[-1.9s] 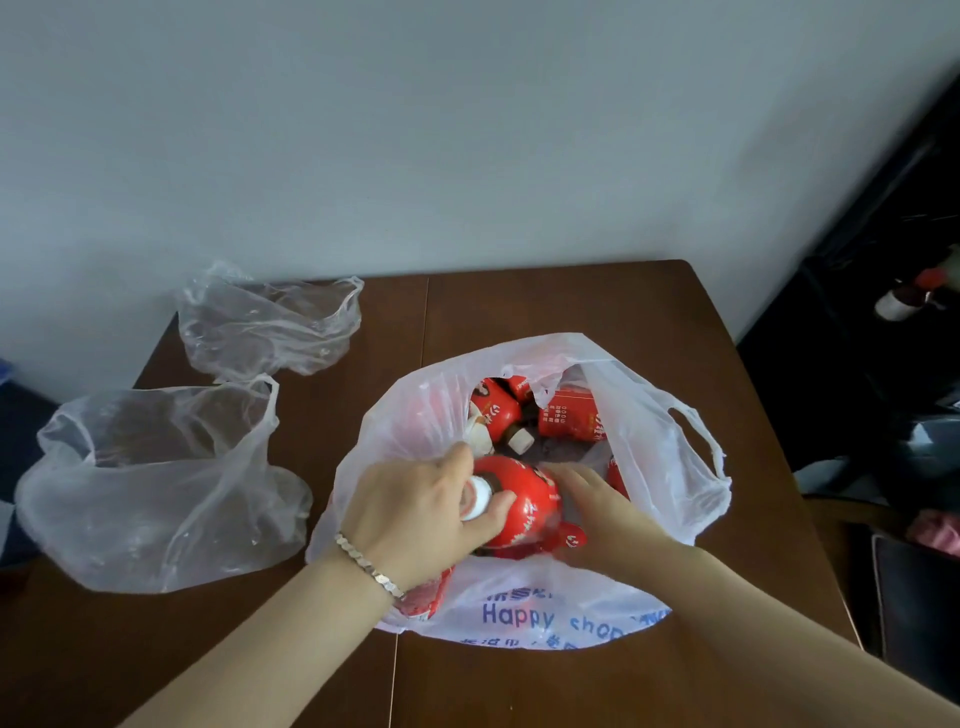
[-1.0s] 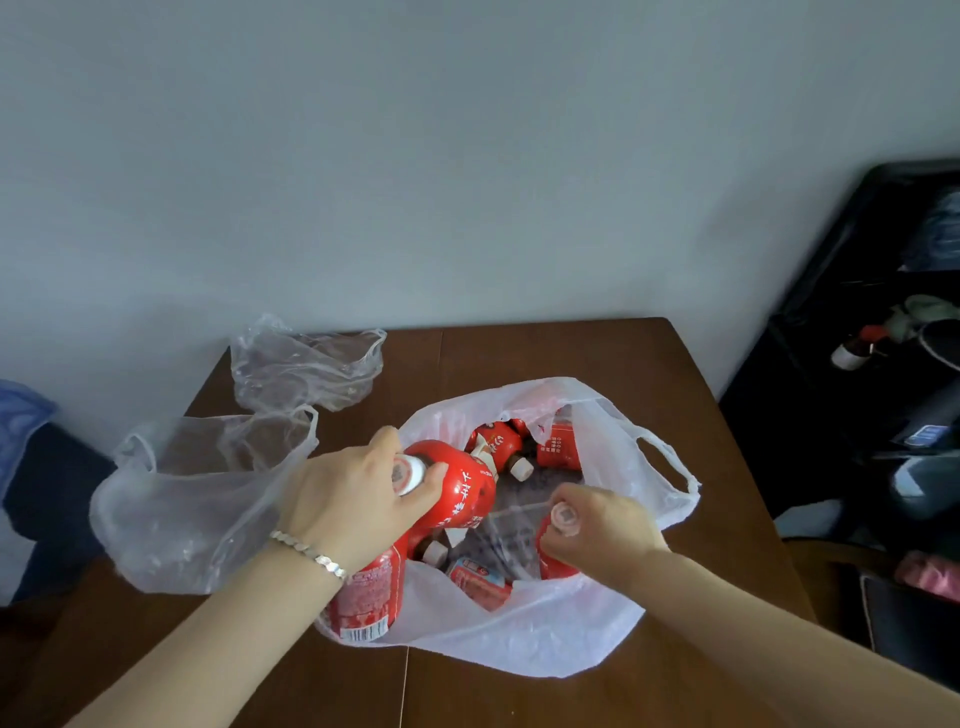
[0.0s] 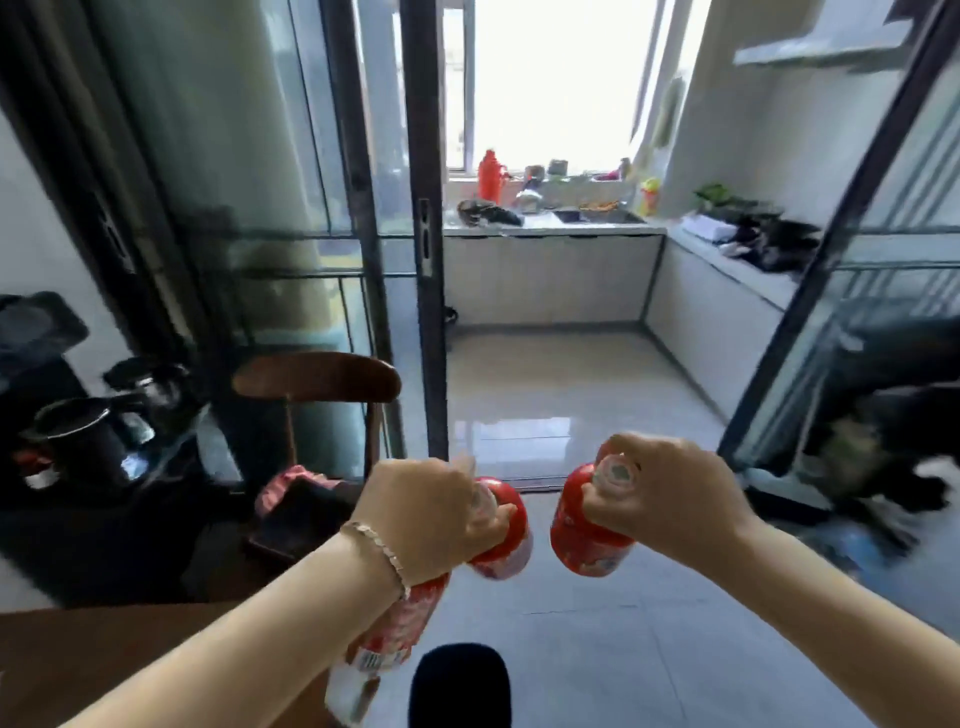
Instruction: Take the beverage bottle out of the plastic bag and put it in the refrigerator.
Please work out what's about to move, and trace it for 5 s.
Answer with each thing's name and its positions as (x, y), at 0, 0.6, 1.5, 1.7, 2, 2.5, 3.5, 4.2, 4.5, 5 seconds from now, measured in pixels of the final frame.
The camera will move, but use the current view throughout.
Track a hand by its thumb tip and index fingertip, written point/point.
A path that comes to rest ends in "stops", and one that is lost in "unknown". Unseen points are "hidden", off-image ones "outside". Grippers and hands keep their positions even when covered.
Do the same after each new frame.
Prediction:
red juice bottle with white cap: (398, 615) outside outside outside outside outside outside outside outside outside
red juice bottle with white cap: (499, 530) outside outside outside outside outside outside outside outside outside
red juice bottle with white cap: (593, 521) outside outside outside outside outside outside outside outside outside
left hand: (532, 496)/(483, 476) outside outside outside outside outside outside outside outside outside
right hand: (578, 484)/(592, 463) outside outside outside outside outside outside outside outside outside

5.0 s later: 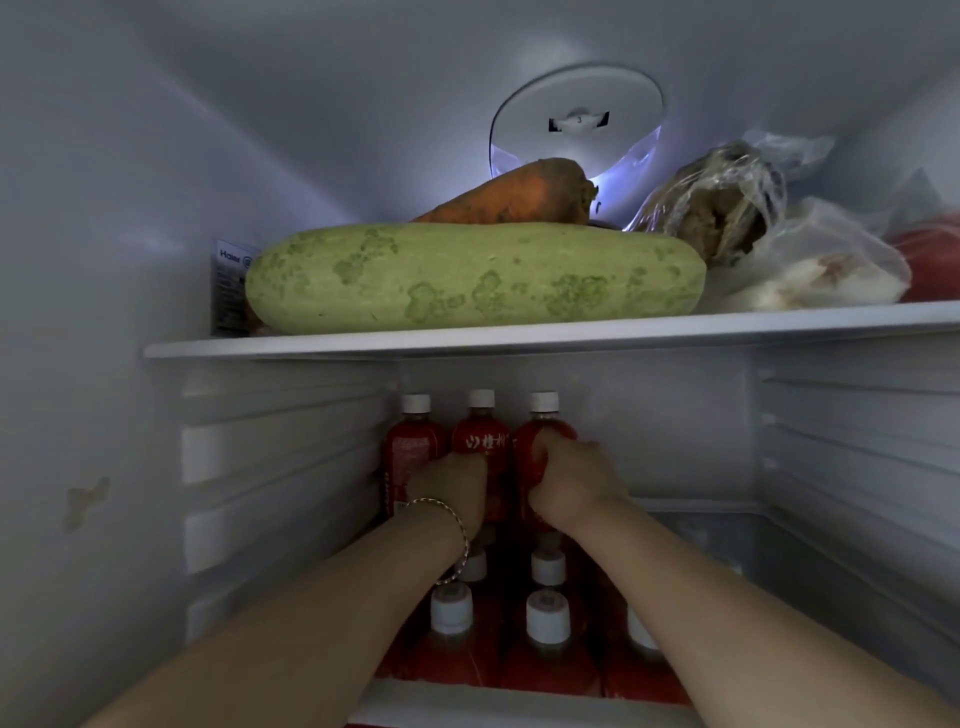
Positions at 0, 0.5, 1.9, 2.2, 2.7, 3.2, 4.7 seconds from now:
left hand: (496, 490)/(478, 470) (465, 545)/(440, 549) unknown
right hand: (541, 486)/(534, 461) (552, 533)/(541, 523) unknown

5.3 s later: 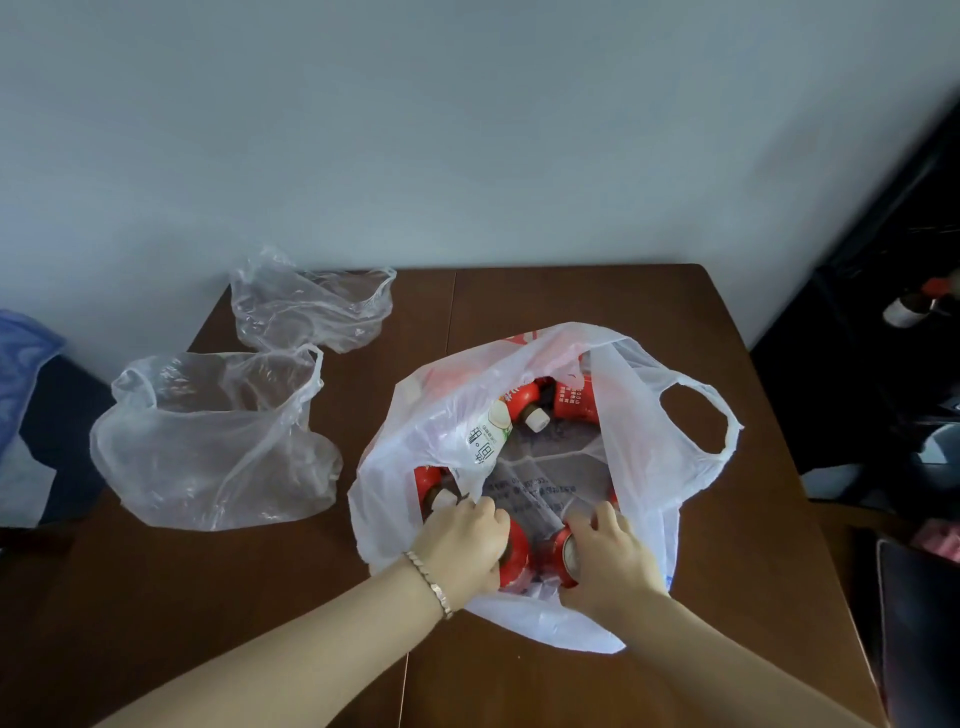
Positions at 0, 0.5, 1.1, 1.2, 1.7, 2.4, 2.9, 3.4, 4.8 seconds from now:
red and silver cola can: (561, 555) (578, 541) (585, 534) (584, 537) (575, 541) (563, 547) (750, 582) hidden hidden
red juice bottle with white cap: (507, 554) (488, 551) (494, 547) (495, 548) (504, 562) (509, 542) (648, 521) hidden hidden
red juice bottle with white cap: (434, 489) (424, 472) (417, 480) (406, 474) hidden hidden (469, 551) hidden hidden
left hand: (488, 541)/(491, 522) (453, 503)/(455, 494) (428, 504)/(439, 486) (387, 529)/(413, 495) (508, 595)/(475, 544) (520, 528)/(504, 482) (642, 500)/(609, 429) unknown
right hand: (549, 574)/(554, 500) (465, 571)/(477, 516) (485, 563)/(515, 544) (484, 578)/(515, 548) (495, 590)/(502, 516) (562, 560)/(543, 511) (692, 602)/(790, 519) unknown

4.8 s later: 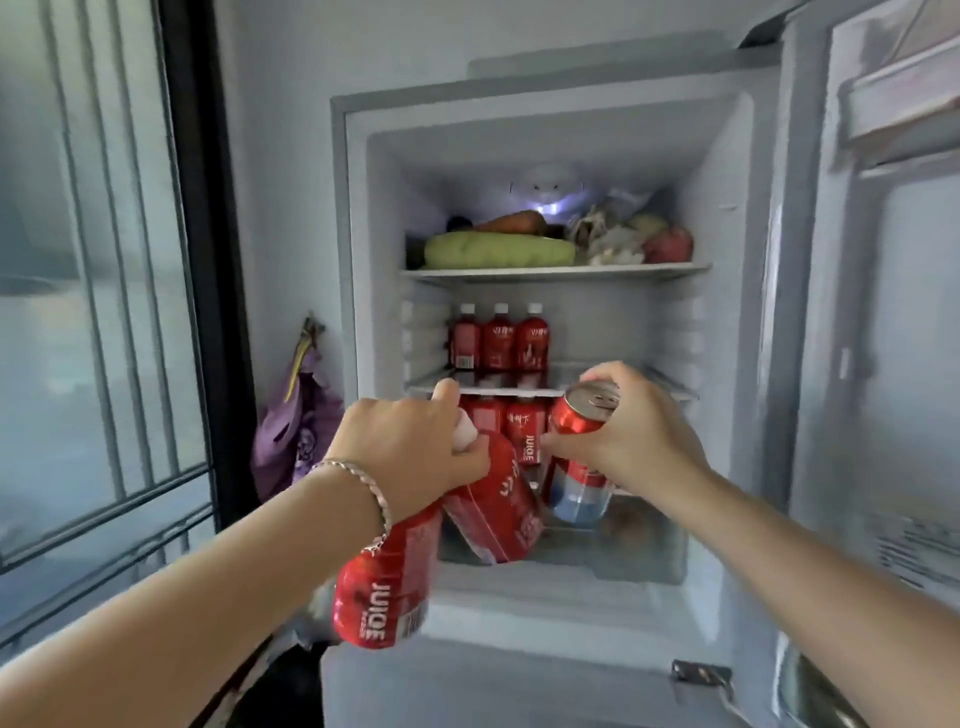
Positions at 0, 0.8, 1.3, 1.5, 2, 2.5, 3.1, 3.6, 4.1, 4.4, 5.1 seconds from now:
red and silver cola can: (582, 453) (575, 339) (561, 331) (561, 331) (561, 331) (561, 331) (561, 331) hidden hidden hidden hidden
red juice bottle with white cap: (492, 498) (500, 343) (505, 349) (508, 344) (513, 350) (498, 342) (502, 341) (502, 341) hidden hidden hidden
red juice bottle with white cap: (386, 575) (454, 348) (459, 347) (461, 344) (469, 344) (464, 331) (461, 321) (480, 335) hidden hidden hidden
left hand: (490, 423)/(449, 412) (515, 306)/(497, 288) (525, 311)/(507, 296) (527, 304)/(501, 296) (494, 311)/(480, 296) (470, 353)/(445, 314) (465, 347)/(459, 319) (330, 446)/(315, 465) unknown
right hand: (535, 439)/(571, 383) (557, 326)/(582, 314) (514, 352)/(501, 315) (492, 350)/(495, 317) (486, 339)/(506, 322) (484, 349)/(517, 334) (498, 356)/(503, 358) (357, 455)/(359, 465) unknown

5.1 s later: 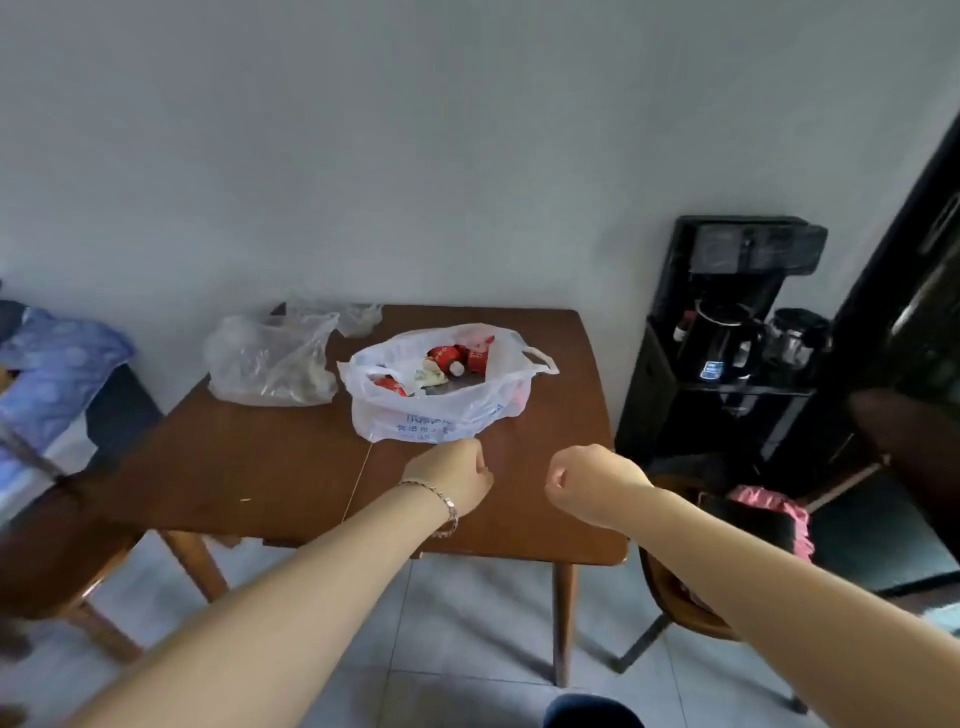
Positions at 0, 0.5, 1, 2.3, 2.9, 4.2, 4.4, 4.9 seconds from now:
red juice bottle with white cap: (390, 386) (390, 386) (383, 376) (402, 381) hidden hidden (398, 391) (415, 299)
red juice bottle with white cap: (446, 359) (446, 359) (446, 359) (415, 377) (419, 377) (433, 384) (427, 377) (467, 302)
white drink pouch: (430, 375) (430, 375) (430, 375) (430, 375) (430, 375) (450, 386) (455, 365) (497, 315)
left hand: (483, 459)/(480, 473) (437, 375)/(435, 383) (399, 391)/(415, 377) (414, 385)/(406, 386) (422, 383)/(418, 375) (440, 384)/(429, 384) (435, 371)/(425, 365) (470, 301)/(458, 286)
right hand: (545, 474)/(546, 479) (472, 378)/(471, 385) (460, 376)/(460, 377) (405, 373)/(407, 379) (434, 383)/(425, 378) (446, 390)/(446, 389) (456, 363)/(459, 364) (510, 322)/(501, 321)

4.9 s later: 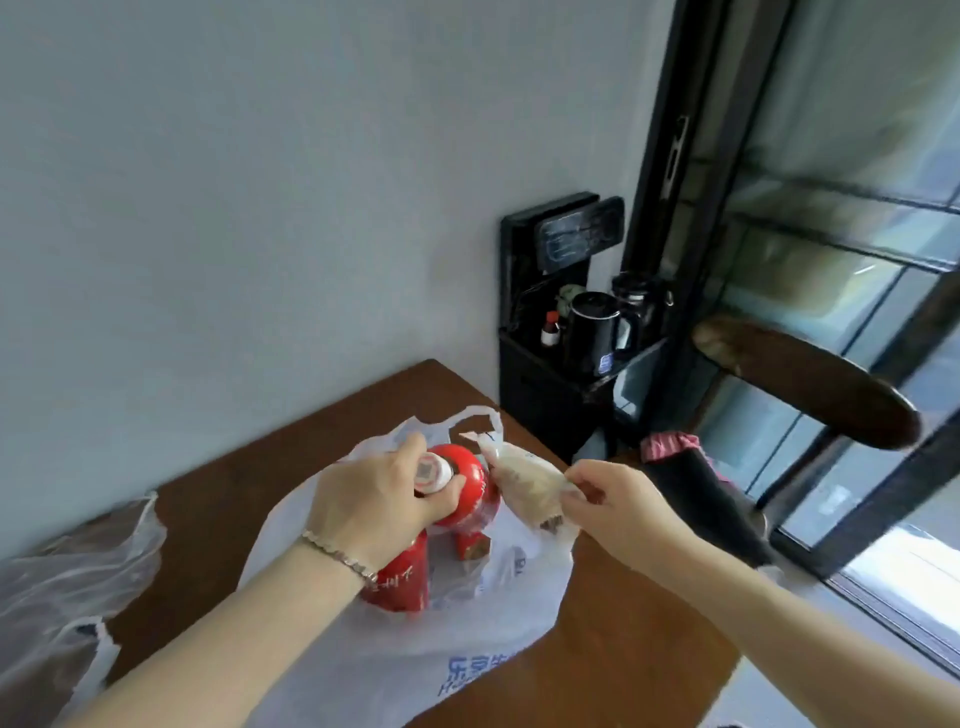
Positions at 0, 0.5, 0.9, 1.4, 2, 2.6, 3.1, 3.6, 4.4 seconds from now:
red juice bottle with white cap: (396, 567) (812, 676) hidden hidden hidden hidden hidden hidden hidden
red juice bottle with white cap: (458, 488) outside hidden hidden hidden hidden hidden hidden hidden
white drink pouch: (525, 483) outside hidden hidden hidden hidden hidden hidden hidden
left hand: (464, 483)/(419, 467) outside/(934, 536) unknown
right hand: (557, 485)/(549, 494) outside unknown

